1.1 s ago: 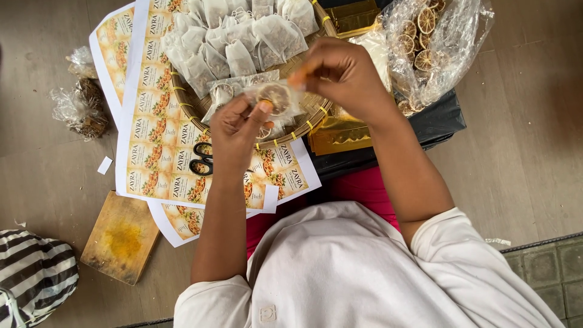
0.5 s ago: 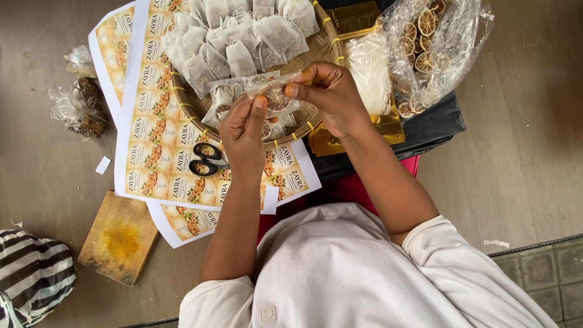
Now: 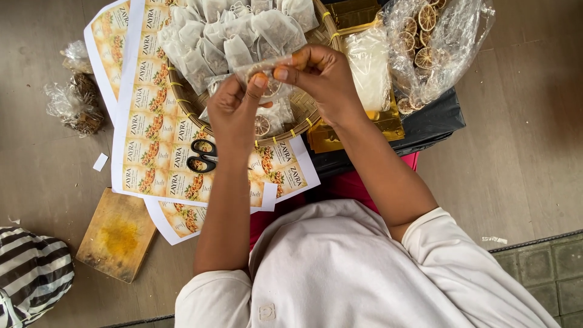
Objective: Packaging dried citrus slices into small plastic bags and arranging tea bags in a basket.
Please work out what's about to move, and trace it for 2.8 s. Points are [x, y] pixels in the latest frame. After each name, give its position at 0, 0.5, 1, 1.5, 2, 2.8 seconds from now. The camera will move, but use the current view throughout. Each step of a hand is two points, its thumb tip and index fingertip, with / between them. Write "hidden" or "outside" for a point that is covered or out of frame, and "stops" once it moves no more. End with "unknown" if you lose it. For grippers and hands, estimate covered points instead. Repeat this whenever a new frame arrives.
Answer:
small clear packet with dried citrus slice and tea bag: [267, 80] [252, 67] [254, 78] [259, 82] [249, 67] [257, 79]
left hand: [261, 80]/[265, 79] [227, 66]/[229, 68] [249, 80]/[247, 86] [238, 81]/[246, 98] [263, 86]/[250, 67] [239, 87]/[241, 89]
right hand: [279, 73]/[291, 70] [271, 62]/[286, 55] [260, 86]/[262, 67] [270, 77]/[277, 81] [255, 98]/[248, 67] [271, 78]/[284, 85]

